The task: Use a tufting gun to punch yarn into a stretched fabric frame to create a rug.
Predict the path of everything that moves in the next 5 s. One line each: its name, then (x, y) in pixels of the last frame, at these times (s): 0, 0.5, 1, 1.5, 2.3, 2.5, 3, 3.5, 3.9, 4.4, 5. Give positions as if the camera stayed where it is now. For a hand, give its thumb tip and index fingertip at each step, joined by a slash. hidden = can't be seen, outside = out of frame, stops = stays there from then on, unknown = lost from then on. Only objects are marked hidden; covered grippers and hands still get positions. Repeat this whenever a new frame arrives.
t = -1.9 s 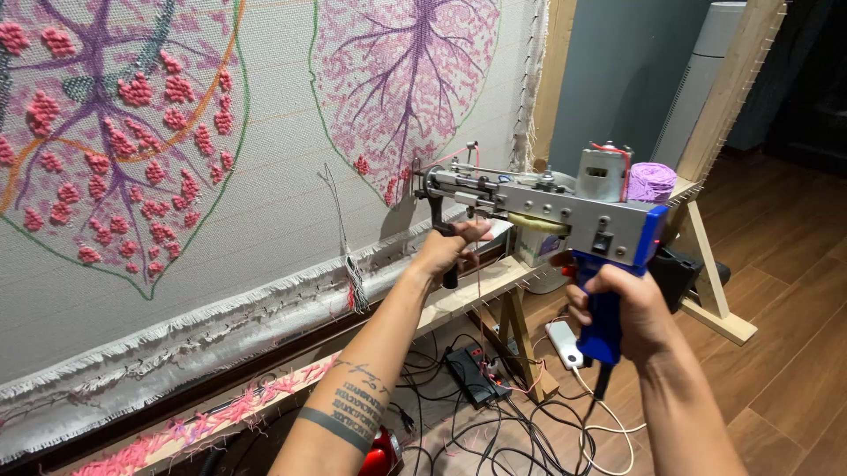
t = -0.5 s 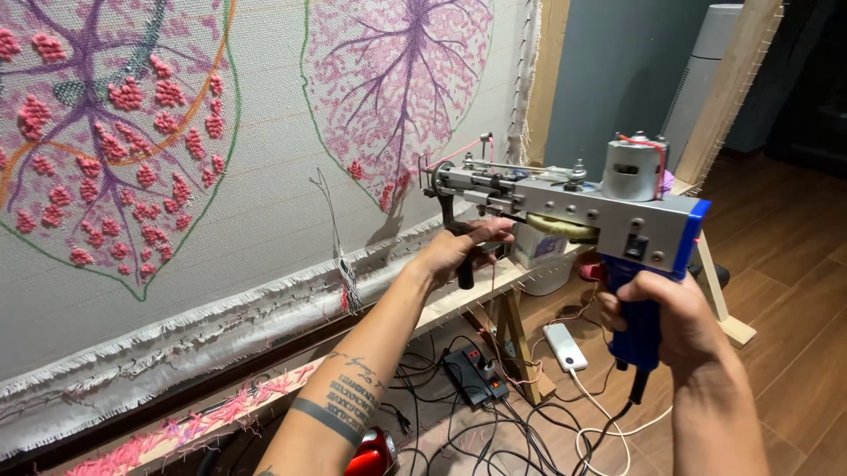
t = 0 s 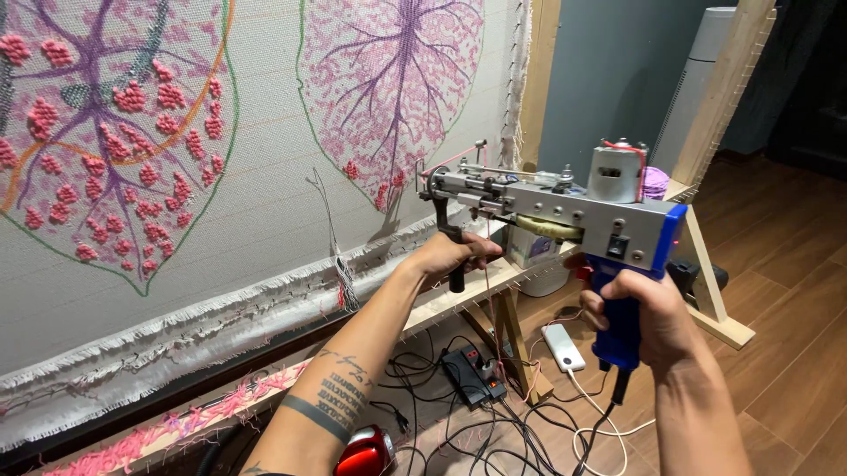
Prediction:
blue and silver tufting gun: (569, 216) (546, 216) (505, 218) (520, 211) (584, 210) (603, 201) (560, 216) (548, 214) (509, 216) (515, 216) (584, 203)
pink yarn strand: (487, 271) (477, 266) (461, 262) (465, 244) (490, 268) (486, 255) (478, 272) (473, 266) (462, 262) (467, 249) (496, 262)
left hand: (490, 249)/(497, 251) (478, 237)/(486, 236) (454, 219)/(458, 226) (468, 215)/(471, 218) (496, 235)/(502, 242) (499, 221)/(505, 224) (485, 241)/(490, 242) (481, 233)/(483, 237) (458, 222)/(461, 228) (464, 217)/(469, 217) (496, 219)/(508, 222)
right hand: (611, 289)/(581, 271) (584, 285)/(563, 271) (519, 278)/(513, 275) (542, 280)/(540, 271) (630, 285)/(599, 259) (648, 286)/(618, 253) (607, 290)/(574, 266) (586, 284)/(557, 266) (524, 283)/(523, 283) (530, 280)/(520, 272) (631, 277)/(606, 243)

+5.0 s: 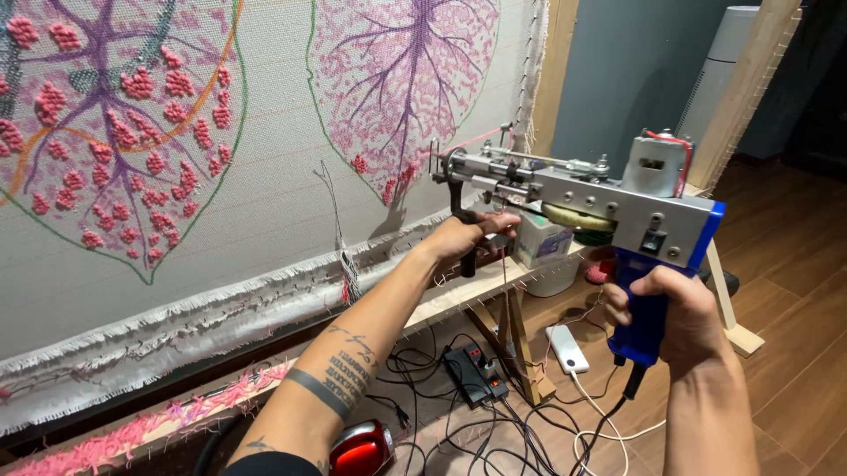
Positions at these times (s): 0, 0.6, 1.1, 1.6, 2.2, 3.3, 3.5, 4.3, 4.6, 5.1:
blue and silver tufting gun: (598, 205) (630, 192) (620, 197) (606, 210) (584, 217) (579, 216) (568, 213) (533, 210) (523, 210) (533, 207)
pink yarn strand: (504, 262) (539, 239) (527, 242) (515, 255) (500, 265) (494, 277) (495, 271) (485, 255) (485, 258) (486, 248)
left hand: (507, 218)/(519, 222) (415, 171)/(432, 179) (443, 183)/(423, 180) (415, 162)/(411, 163) (460, 219)/(451, 228) (506, 245)/(503, 251) (484, 244)/(493, 238) (474, 218)/(472, 229) (466, 215)/(466, 225) (474, 208)/(474, 214)
right hand: (644, 283)/(619, 247) (676, 280)/(643, 231) (669, 283)/(649, 231) (656, 289)/(620, 255) (636, 295)/(593, 270) (629, 295)/(586, 270) (612, 287)/(589, 256) (564, 281)/(544, 258) (546, 280)/(532, 258) (559, 276)/(542, 252)

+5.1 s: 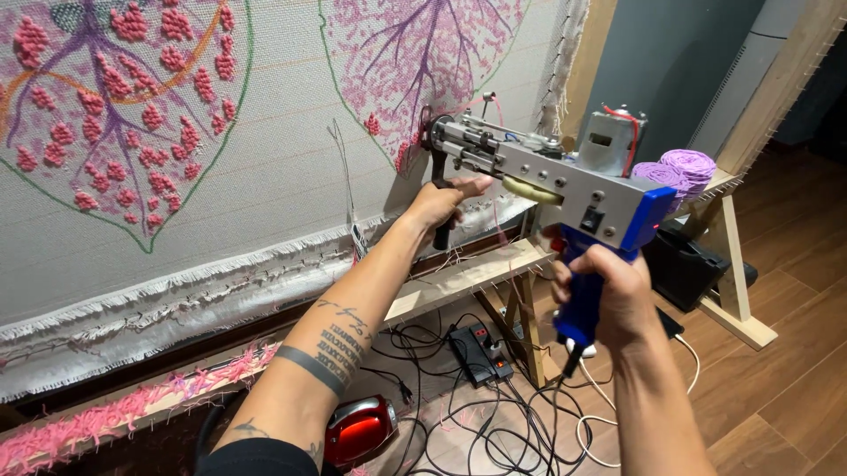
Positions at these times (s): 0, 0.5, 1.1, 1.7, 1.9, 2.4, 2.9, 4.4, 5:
blue and silver tufting gun: (553, 182) (632, 186) (657, 192) (649, 194) (650, 194) (626, 211) (613, 259) (613, 225) (613, 210)
pink yarn strand: (496, 225) (516, 242) (531, 230) (527, 235) (528, 237) (510, 251) (505, 287) (503, 265) (500, 263)
left hand: (487, 182)/(485, 189) (523, 202)/(537, 204) (486, 207)/(466, 183) (432, 125)/(426, 127) (434, 132)/(419, 154) (509, 218)/(515, 218) (494, 252)/(492, 235) (490, 251)/(511, 241) (500, 236)/(511, 236)
right hand: (582, 257)/(563, 231) (690, 278)/(657, 235) (714, 284)/(680, 238) (706, 286)/(663, 250) (704, 284)/(655, 249) (687, 293)/(639, 244) (632, 278)/(632, 254) (634, 292)/(607, 257) (647, 285)/(626, 256)

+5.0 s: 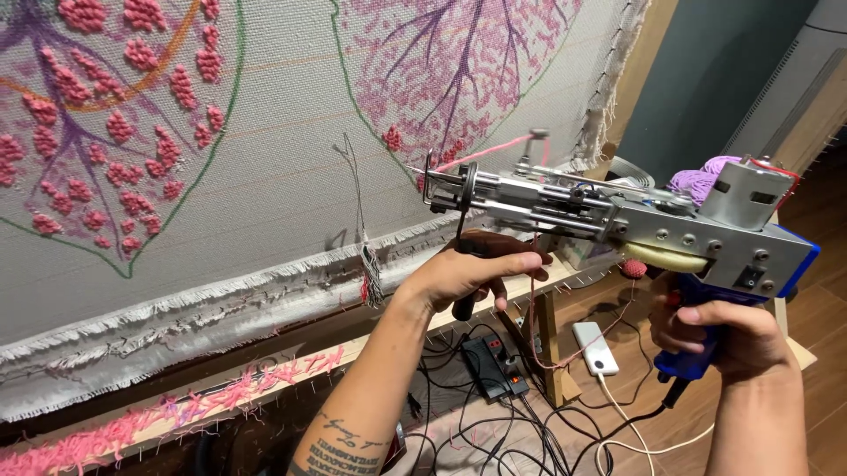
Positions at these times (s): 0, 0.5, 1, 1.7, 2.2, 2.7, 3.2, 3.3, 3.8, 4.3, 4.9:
blue and silver tufting gun: (662, 235) (673, 224) (665, 225) (635, 226) (680, 229) (710, 223) (689, 220) (687, 219) (674, 224) (648, 219) (610, 207)
pink yarn strand: (532, 291) (535, 291) (544, 295) (560, 292) (543, 292) (551, 270) (537, 265) (536, 264) (535, 267) (531, 256) (519, 257)
left hand: (534, 262)/(544, 260) (540, 250)/(552, 263) (543, 252)/(560, 266) (559, 255)/(572, 262) (548, 252)/(553, 266) (552, 251)/(557, 245) (542, 243)/(541, 242) (541, 242)/(540, 243) (524, 233)/(535, 247) (510, 220)/(520, 232) (494, 206)/(503, 218)
right hand: (694, 319)/(669, 282) (715, 297)/(681, 291) (725, 289)/(672, 292) (703, 280)/(654, 292) (726, 309)/(683, 293) (750, 324)/(729, 283) (713, 317)/(697, 286) (710, 320)/(697, 287) (702, 324)/(686, 291) (674, 313)/(675, 301) (623, 298)/(622, 289)

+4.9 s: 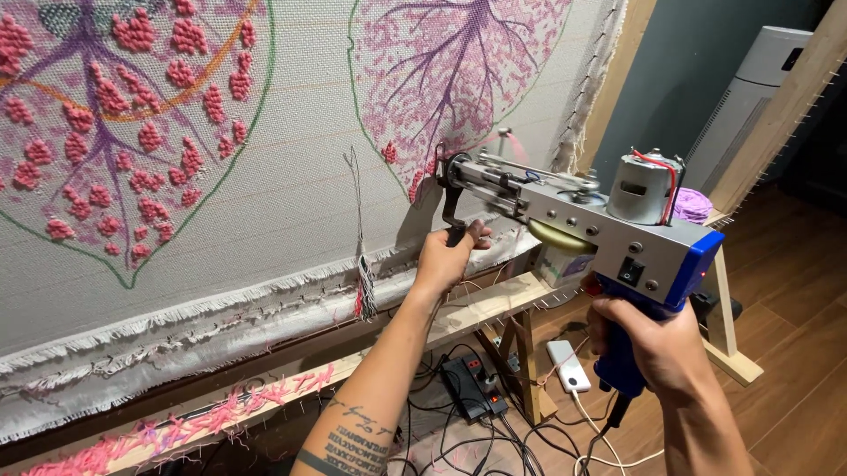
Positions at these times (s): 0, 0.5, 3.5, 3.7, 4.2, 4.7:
blue and silver tufting gun: (585, 225) (602, 221) (461, 381) (451, 370) (320, 328) (324, 350)
pink yarn strand: (503, 271) (504, 257) hidden hidden (535, 371) (521, 384)
left hand: (480, 223)/(488, 235) (491, 221)/(497, 226) (404, 272)/(400, 281) (391, 268)/(379, 293) (384, 260)/(366, 300) (378, 265)/(363, 304)
right hand: (600, 304)/(598, 296) (620, 301)/(616, 293) (499, 453)/(505, 443) (511, 444)/(517, 436) (500, 390)/(506, 383) (507, 416)/(508, 414)

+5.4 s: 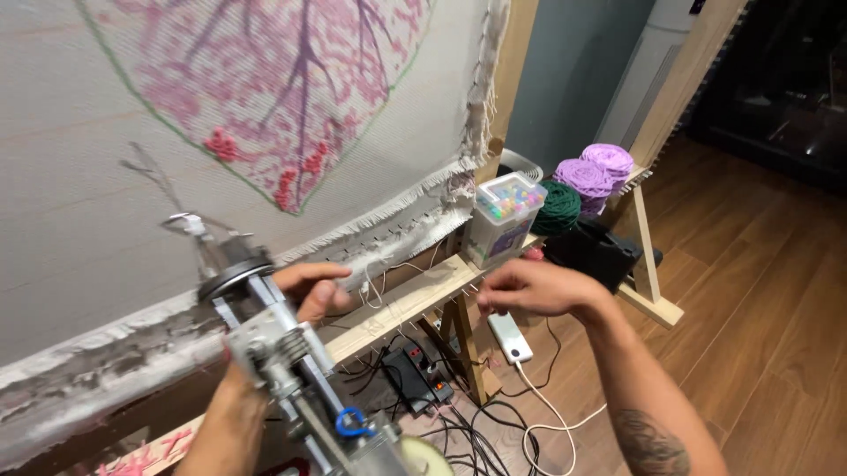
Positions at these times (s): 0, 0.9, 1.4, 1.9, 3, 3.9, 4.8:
blue and silver tufting gun: (324, 423) (409, 446) (361, 410) (399, 404) (449, 439) (464, 438) (428, 236)
pink yarn strand: (476, 307) (586, 149) (628, 290) (676, 394) (461, 239) (412, 306) (306, 321)
left hand: (332, 283)/(339, 278) (350, 301)/(360, 293) (249, 284)/(278, 289) (309, 270)/(315, 278) (355, 287)/(350, 310) (356, 300)/(341, 322) (282, 248)/(299, 274)
right hand: (479, 300)/(480, 309) (689, 79)/(666, 96) (842, 251)/(826, 243) unknown

